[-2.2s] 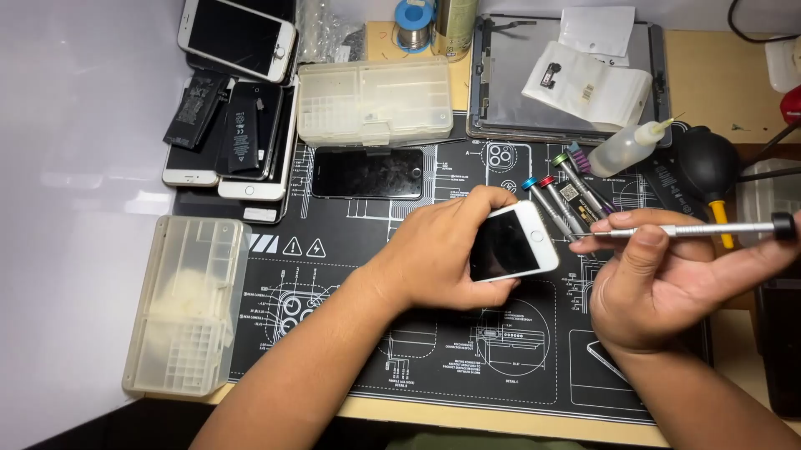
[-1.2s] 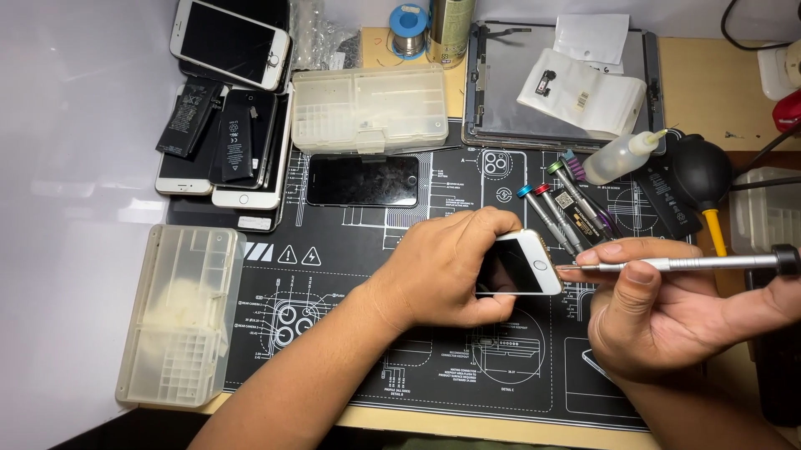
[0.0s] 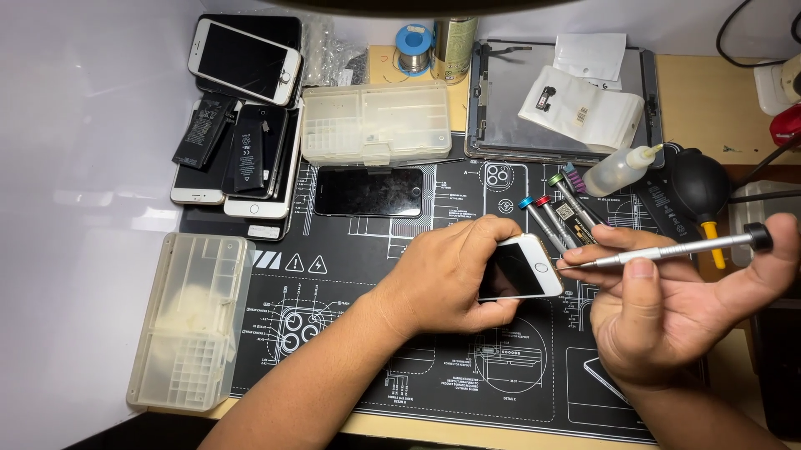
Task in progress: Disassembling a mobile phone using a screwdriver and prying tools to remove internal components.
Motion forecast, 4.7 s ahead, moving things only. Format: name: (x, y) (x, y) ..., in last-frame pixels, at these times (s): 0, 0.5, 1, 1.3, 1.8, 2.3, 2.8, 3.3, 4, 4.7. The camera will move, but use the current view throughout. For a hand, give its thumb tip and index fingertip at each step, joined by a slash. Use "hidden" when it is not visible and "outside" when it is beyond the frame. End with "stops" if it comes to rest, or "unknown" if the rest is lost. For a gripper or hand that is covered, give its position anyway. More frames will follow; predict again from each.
silver screwdriver with black cap: (668, 251) (669, 247) (666, 244) (666, 242) (666, 242) (667, 240) (666, 239) (666, 238) (682, 240) (596, 253)
right hand: (646, 257)/(774, 220) (627, 247)/(771, 221) (642, 258)/(766, 211) (643, 255)/(766, 211) (639, 253)/(765, 208) (633, 235)/(761, 205) (643, 250)/(761, 203) (639, 240)/(759, 204) (645, 250)/(773, 213) (557, 261)/(555, 257)

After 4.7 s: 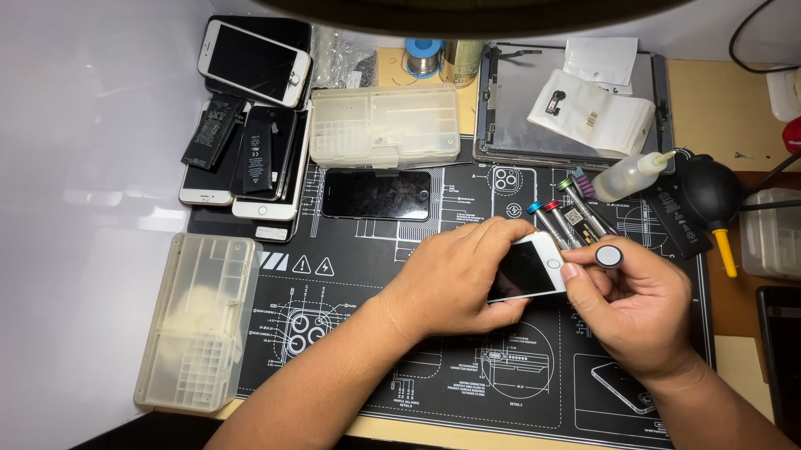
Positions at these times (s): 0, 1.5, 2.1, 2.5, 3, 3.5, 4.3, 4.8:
white iPhone: (516, 269) (482, 229) (511, 273) (520, 283) (522, 291) (521, 289) (525, 292) (526, 293)
silver screwdriver with black cap: (607, 260) (583, 242) (693, 265) (692, 287) stops
left hand: (522, 301)/(528, 236) (491, 261)/(476, 193) (529, 303)/(508, 235) (533, 309)/(516, 250) (532, 315)/(521, 258) (532, 313)/(521, 257) (538, 315)/(527, 259) (538, 314)/(529, 262)
right hand: (567, 267)/(565, 263) (570, 240)/(557, 239) (661, 256)/(752, 225) (656, 276)/(750, 291) (637, 279)/(777, 288) (638, 283)/(773, 298) (659, 286)/outside (656, 292)/(773, 297)

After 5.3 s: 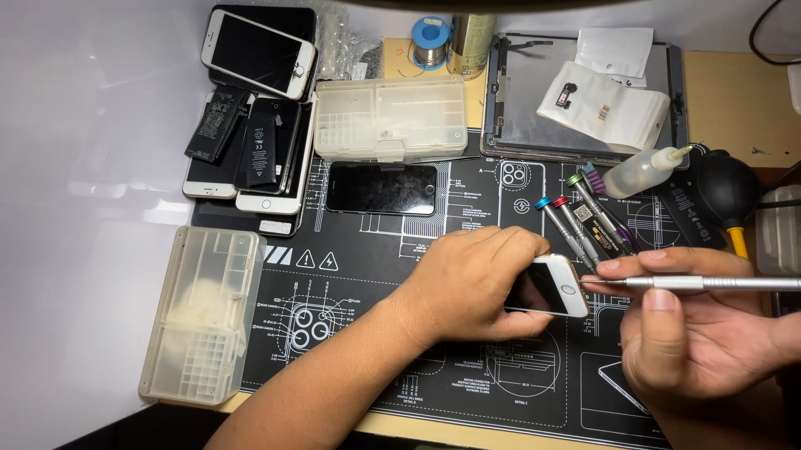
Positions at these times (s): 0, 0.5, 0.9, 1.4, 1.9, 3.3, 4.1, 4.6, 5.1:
white iPhone: (534, 285) (534, 286) (535, 284) (535, 284) (536, 284) (523, 276) (521, 274) stops
silver screwdriver with black cap: (703, 283) (702, 280) (700, 277) (709, 278) (708, 277) (677, 240) (670, 235) stops
left hand: (548, 310)/(538, 254) (549, 311)/(538, 256) (552, 309)/(538, 253) (550, 311)/(543, 254) (550, 311)/(547, 254) (540, 306)/(544, 239) (537, 305)/(539, 237) stops
right hand: (668, 283)/(794, 290) (664, 269)/(777, 279) (675, 287)/outside (673, 273)/(792, 278) (669, 276)/(799, 281) (635, 241)/(770, 200) (633, 236)/(760, 192) (639, 243)/(758, 189) (645, 243)/(754, 191)

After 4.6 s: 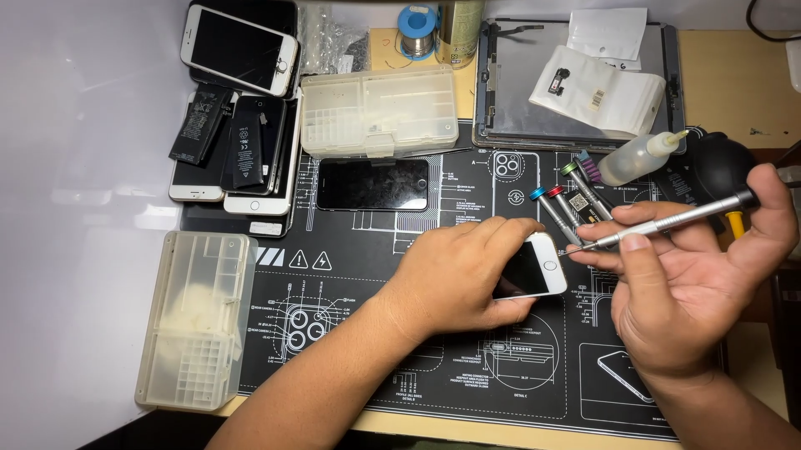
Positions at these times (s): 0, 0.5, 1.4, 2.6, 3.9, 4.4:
white iPhone: (514, 269) (512, 268) (497, 266) (472, 270) (458, 273) (458, 273)
silver screwdriver with black cap: (661, 224) (660, 224) (579, 252) (554, 235) (554, 231) (559, 229)
left hand: (531, 301)/(532, 232) (531, 301)/(530, 230) (516, 303)/(521, 225) (493, 302)/(480, 248) (426, 141)/(429, 120) (412, 141)/(426, 115)
right hand: (635, 233)/(756, 175) (641, 233)/(752, 178) (550, 259)/(553, 262) (553, 238)/(544, 225) (553, 236)/(546, 228) (551, 232)/(548, 218)

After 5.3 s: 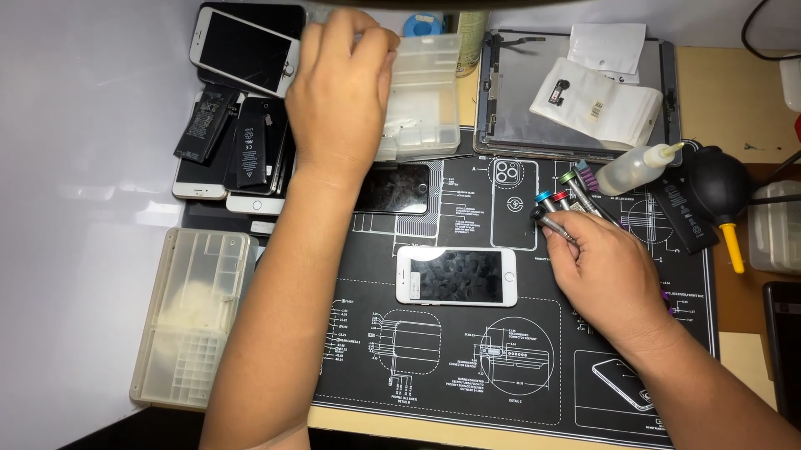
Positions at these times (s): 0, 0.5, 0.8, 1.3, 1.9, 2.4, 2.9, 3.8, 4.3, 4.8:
silver screwdriver with black cap: (563, 233) (563, 232) (566, 232) (565, 232) (566, 231) (577, 226) stops
left hand: (388, 55)/(387, 50) (394, 125)/(424, 117) (374, 119)/(392, 119) (379, 108)/(377, 109) (382, 106)/(377, 115) (515, 222)/(518, 227) (519, 231)/(517, 235) (512, 222)/(515, 211) (477, 159)/(477, 171) (431, 118)/(433, 125)

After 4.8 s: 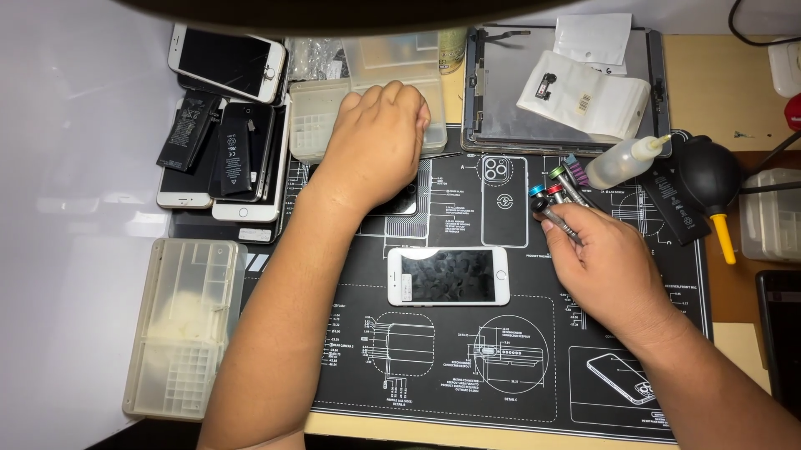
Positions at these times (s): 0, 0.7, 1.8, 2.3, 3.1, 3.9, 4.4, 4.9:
white iPhone: (448, 276) (448, 276) (459, 277) (465, 267) stops
silver screwdriver with black cap: (564, 226) (564, 227) (623, 216) (613, 208) (613, 208) (613, 208) (613, 208) hidden
flat black pry tool with gold print: hidden hidden (578, 217) (578, 217) (587, 219) (566, 267) (578, 255) (591, 231)
silver screwdriver with blue cap: (538, 194) (538, 194) (538, 194) (538, 194) (538, 194) (538, 194) (561, 224) (561, 209)
silver screwdriver with red cap: (558, 196) (558, 196) (558, 196) (558, 196) (558, 196) (558, 196) (575, 223) (574, 207)
left hand: (415, 119)/(417, 125) (418, 120)/(422, 128) (471, 305)/(486, 243) (480, 319)/(498, 251) (486, 319)/(502, 243) (483, 313)/(491, 247) (484, 315)/(490, 248) (490, 314)/(495, 243)
right hand: (552, 228)/(545, 220) (550, 229)/(545, 220) (639, 233)/(632, 213) (594, 242)/(594, 219) (616, 240)/(604, 214) (562, 275)/(574, 243) (566, 257)/(596, 245) (581, 241)/(598, 222)

